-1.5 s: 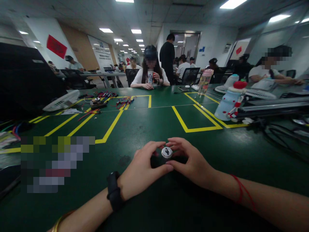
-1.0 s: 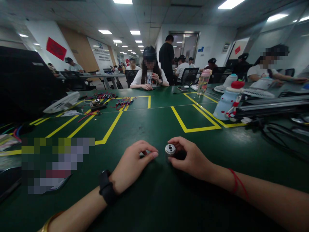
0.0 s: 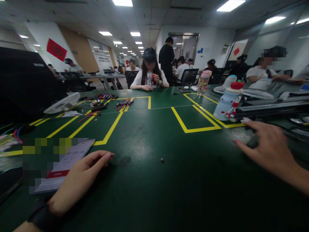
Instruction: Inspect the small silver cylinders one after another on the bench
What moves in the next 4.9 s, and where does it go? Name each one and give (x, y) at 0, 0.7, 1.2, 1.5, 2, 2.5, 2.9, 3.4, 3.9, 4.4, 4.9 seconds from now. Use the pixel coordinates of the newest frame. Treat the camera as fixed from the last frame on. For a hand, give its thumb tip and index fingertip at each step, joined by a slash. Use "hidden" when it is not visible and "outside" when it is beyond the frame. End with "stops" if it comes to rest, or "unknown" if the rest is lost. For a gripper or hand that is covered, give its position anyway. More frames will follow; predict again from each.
small silver cylinder: (253, 142) (254, 139) (254, 139) (254, 139) (257, 137) (258, 136) (176, 152) (164, 148) (167, 156) (169, 155) (171, 153)
tiny metal nut: (162, 160) hidden hidden hidden hidden hidden hidden hidden hidden (167, 147) (164, 160)
left hand: (112, 155)/(112, 155) (116, 157)/(116, 158) (115, 158)/(116, 158) (115, 158)/(116, 159) (115, 159)/(116, 160) (116, 159)/(117, 160) (143, 166)/(144, 147) (162, 155)/(160, 147) (167, 165)/(169, 157) (166, 144)/(167, 147) (165, 160)/(165, 155)

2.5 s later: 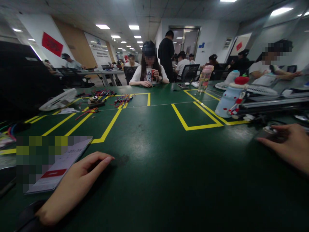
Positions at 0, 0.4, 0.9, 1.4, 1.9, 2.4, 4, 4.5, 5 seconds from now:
small silver cylinder: (265, 135) (178, 153) (164, 148) (167, 156) (169, 155) (172, 153) (261, 136) stops
tiny metal nut: hidden hidden hidden hidden (168, 146) (165, 159) hidden hidden hidden
left hand: (114, 159)/(115, 160) (143, 166)/(144, 146) (163, 155)/(160, 146) (168, 165)/(169, 156) (167, 143)/(168, 146) (165, 159)/(165, 154) (119, 153)/(118, 155) stops
right hand: (261, 137)/(273, 129) (182, 154)/(177, 140) (181, 140)/(171, 147) (173, 162)/(168, 154) (170, 163)/(170, 143) (172, 162)/(168, 144) unknown

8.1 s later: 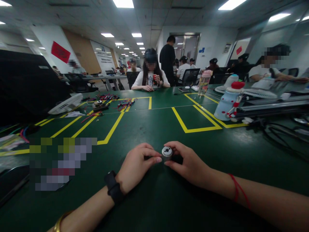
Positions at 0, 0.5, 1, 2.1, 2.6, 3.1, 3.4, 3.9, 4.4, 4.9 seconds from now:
small silver cylinder: (167, 155) (210, 136) hidden (258, 138) (258, 138) (259, 138) (247, 133) (168, 160) (160, 148) (164, 151)
left hand: (160, 156)/(161, 156) (127, 152)/(131, 150) (110, 153)/(115, 157) (112, 154)/(115, 161) (116, 156)/(117, 163) (117, 158)/(118, 164) (118, 158)/(119, 164) (166, 168)/(172, 155) (162, 158)/(159, 155) (165, 151)/(169, 147)
right hand: (168, 164)/(164, 148) (210, 142)/(211, 128) (236, 142)/(240, 126) unknown

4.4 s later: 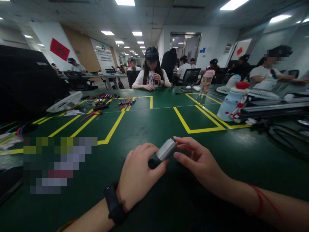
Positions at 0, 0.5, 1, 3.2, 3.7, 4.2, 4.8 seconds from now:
small silver cylinder: (166, 150) (170, 154) (171, 155) (264, 140) (264, 140) (265, 139) (172, 154)
left hand: (165, 160)/(163, 157) (169, 153)/(174, 149) (162, 161)/(163, 162) (118, 155)/(119, 157) (118, 157)/(118, 158) (117, 156)/(118, 159) (121, 157)/(121, 158)
right hand: (177, 155)/(174, 139) (172, 162)/(173, 140) (172, 163)/(172, 143) unknown

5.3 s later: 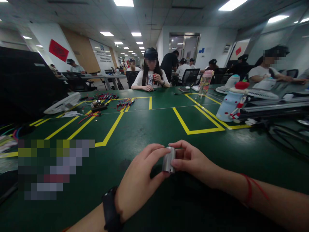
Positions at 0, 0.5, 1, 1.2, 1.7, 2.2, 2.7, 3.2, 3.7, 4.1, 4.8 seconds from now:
small silver cylinder: (169, 160) (163, 156) (167, 159) (166, 157) (169, 157) (189, 146) (233, 144) (263, 143) stops
left hand: (166, 171)/(174, 153) (163, 163)/(160, 154) (166, 165)/(168, 158) (168, 166)/(169, 152) (160, 153)/(162, 153) (145, 159)/(147, 152) (116, 157)/(118, 157) (118, 159)/(120, 160) (119, 161)/(122, 162) stops
right hand: (174, 164)/(170, 149) (178, 152)/(167, 150) (171, 166)/(165, 155) (169, 165)/(165, 145) (170, 166)/(165, 147) (191, 155)/(189, 138) (237, 147)/(243, 128) (204, 136)/(199, 135) (266, 134)/(268, 133) (268, 133)/(271, 134) (270, 133)/(274, 136)

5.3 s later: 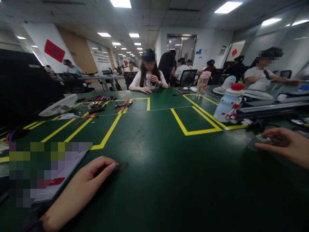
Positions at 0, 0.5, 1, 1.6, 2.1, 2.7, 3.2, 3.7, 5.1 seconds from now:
small silver cylinder: (259, 143) (172, 155) (165, 162) (165, 159) (241, 138) (260, 142) (260, 142) (260, 142) hidden
left hand: (116, 166)/(119, 165) (155, 157)/(160, 149) (164, 156)/(167, 159) (161, 166)/(161, 165) (121, 149)/(123, 152) (125, 155)/(127, 159) (127, 155)/(128, 158) stops
right hand: (252, 135)/(259, 135) (175, 163)/(174, 149) (163, 176)/(163, 154) (168, 169)/(162, 151) (234, 139)/(239, 129) (164, 169)/(161, 160) (257, 133)/(258, 131) (266, 135)/(269, 135) unknown

